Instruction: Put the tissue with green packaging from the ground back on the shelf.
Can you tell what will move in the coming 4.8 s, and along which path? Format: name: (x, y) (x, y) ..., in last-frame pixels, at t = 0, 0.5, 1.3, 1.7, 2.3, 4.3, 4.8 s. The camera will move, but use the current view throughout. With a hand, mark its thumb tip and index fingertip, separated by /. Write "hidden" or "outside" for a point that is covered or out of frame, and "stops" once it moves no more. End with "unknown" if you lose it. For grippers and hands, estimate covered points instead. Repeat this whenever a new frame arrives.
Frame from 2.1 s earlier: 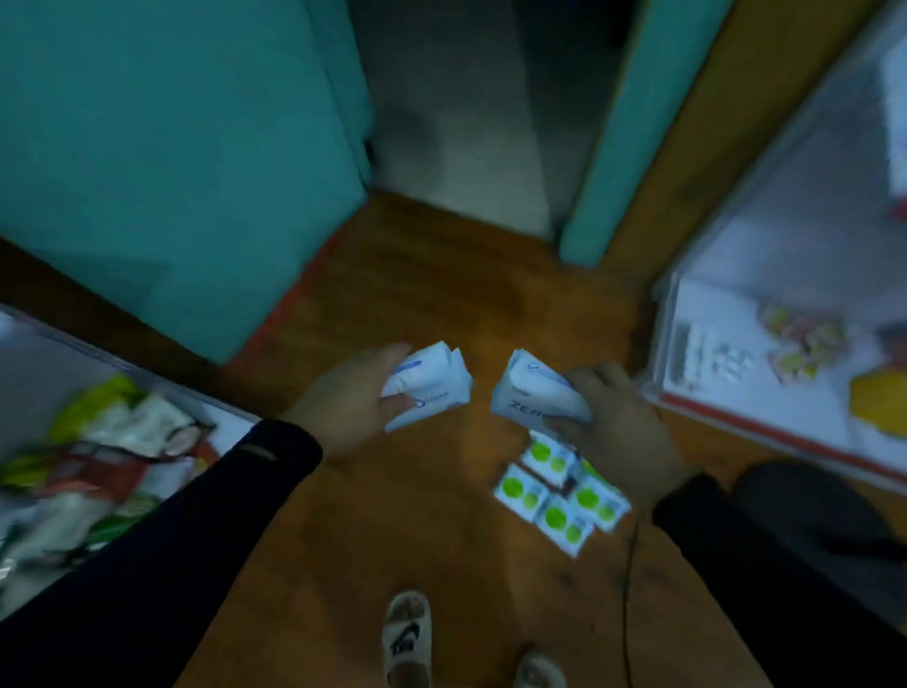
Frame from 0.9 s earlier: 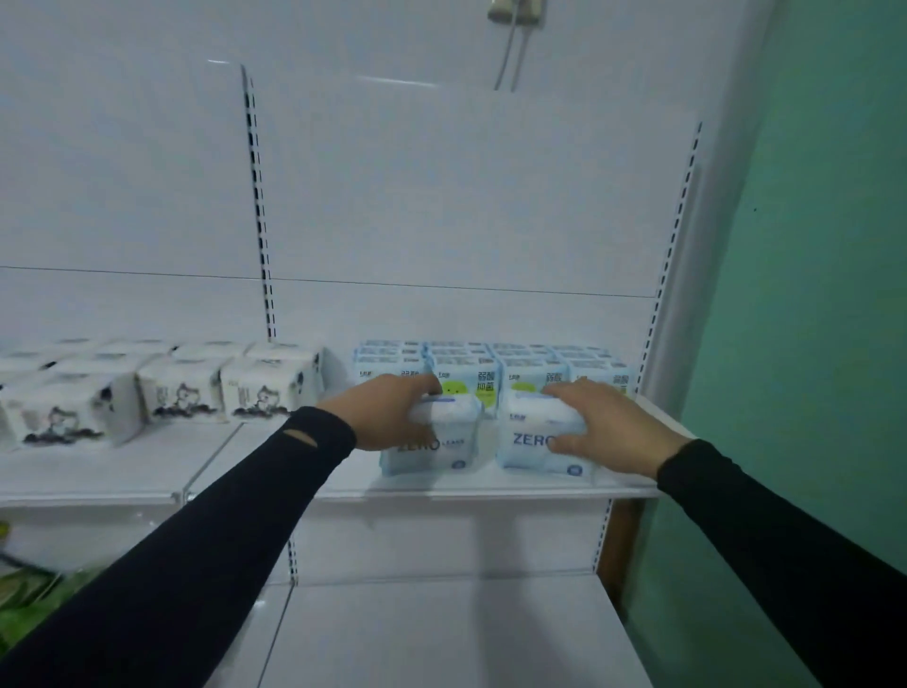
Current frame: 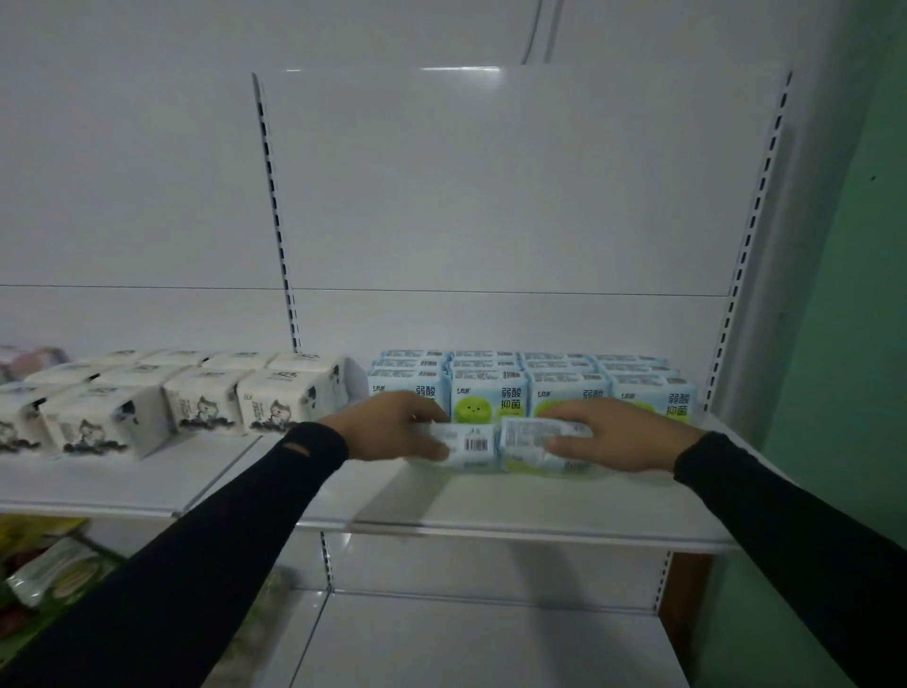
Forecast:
light blue tissue pack with green circles: (456, 445) (452, 433) (401, 421) (405, 415) (396, 417) stops
light blue tissue pack with green circles: (543, 445) (543, 437) (477, 420) (478, 417) (487, 419) stops
left hand: (448, 447)/(448, 424) (437, 432)/(443, 391) (387, 412)/(386, 368) (393, 426)/(392, 371) (501, 413)/(487, 377) outside unknown
right hand: (542, 439)/(530, 418) (549, 438)/(543, 392) (484, 425)/(491, 380) (485, 440)/(491, 386) (564, 431)/(582, 389) unknown

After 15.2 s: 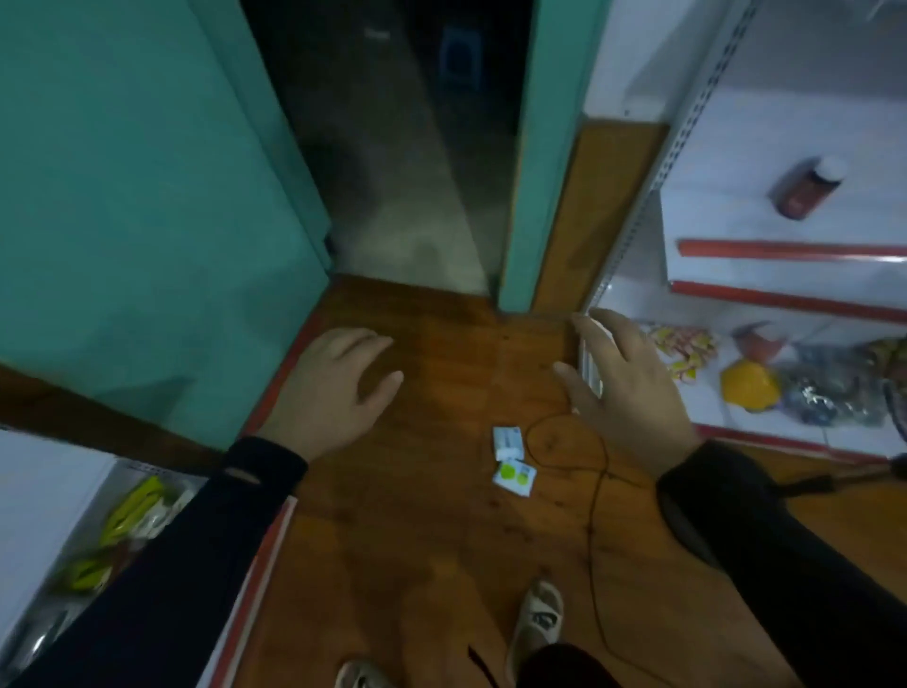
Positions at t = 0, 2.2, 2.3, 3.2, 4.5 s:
light blue tissue pack with green circles: (507, 443) (451, 386) (436, 362) hidden hidden
light blue tissue pack with green circles: (514, 477) hidden (490, 370) outside outside
left hand: (401, 371)/(389, 342) (445, 387)/(447, 368) (430, 364)/(433, 342) unknown

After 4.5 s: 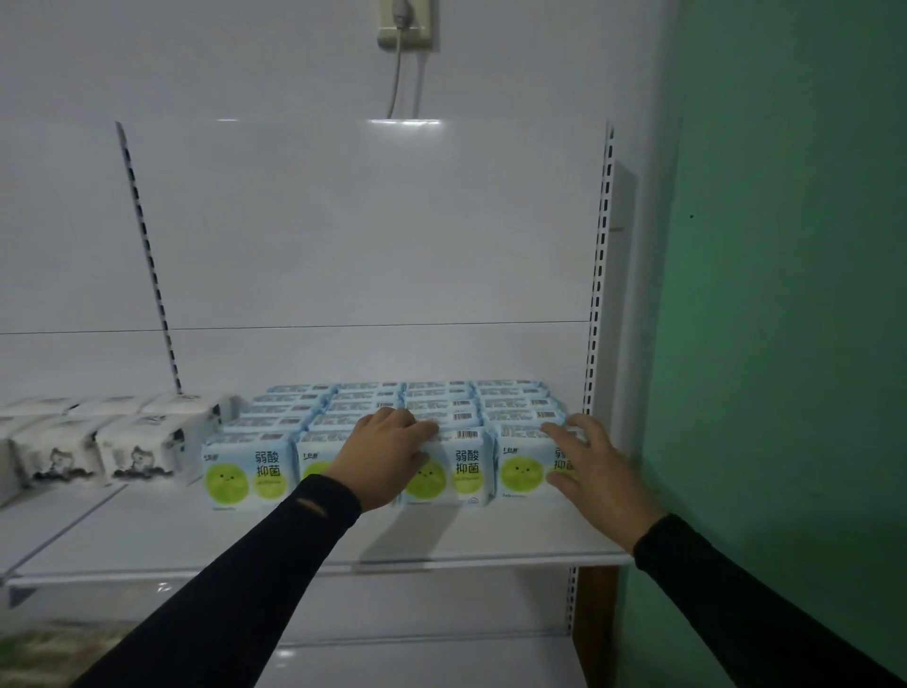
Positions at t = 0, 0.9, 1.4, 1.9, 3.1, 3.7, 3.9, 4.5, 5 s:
light blue tissue pack with green circles: (446, 467) (437, 468) (429, 461) stops
left hand: (423, 447)/(437, 419) (413, 445)/(404, 405) (276, 474)/(263, 406) (270, 491)/(276, 415) (452, 474)/(445, 396) (322, 404)/(324, 401) (317, 403)/(327, 401) (305, 401)/(305, 394) (304, 393)/(302, 398)
right hand: (547, 475)/(544, 421) (518, 462)/(531, 404) (383, 464)/(393, 404) (346, 475)/(359, 413) (492, 469)/(505, 402) (479, 395)/(497, 379) (481, 397)/(495, 378) (490, 399)/(502, 383) (487, 401)/(500, 385)

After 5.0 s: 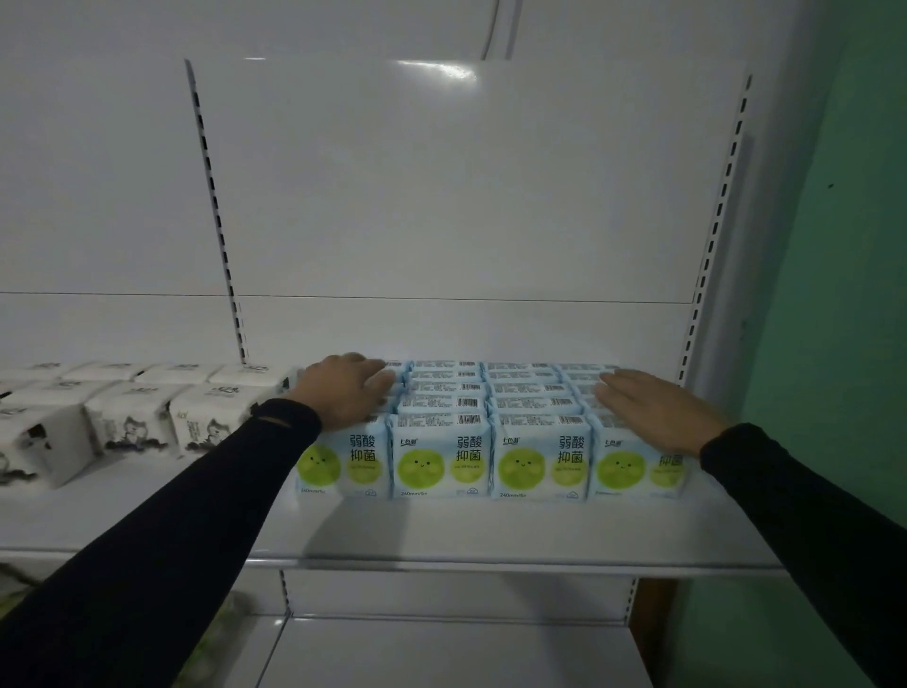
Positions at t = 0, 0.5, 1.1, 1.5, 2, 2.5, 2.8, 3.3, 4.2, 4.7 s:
left hand: (391, 370)/(381, 375) (556, 498)/(560, 393) (550, 491)/(558, 388) (450, 464)/(439, 373) (387, 462)/(379, 392) (391, 478)/(384, 393) (363, 487)/(380, 392) (334, 427)/(337, 370) outside outside/(2, 385)
right hand: (596, 388)/(600, 371) (628, 507)/(614, 390) (623, 492)/(610, 384) (515, 477)/(521, 375) (412, 464)/(441, 388) (408, 461)/(441, 387) (417, 474)/(434, 389) (400, 428)/(437, 365) (172, 417)/(224, 349) (84, 407)/(152, 359)

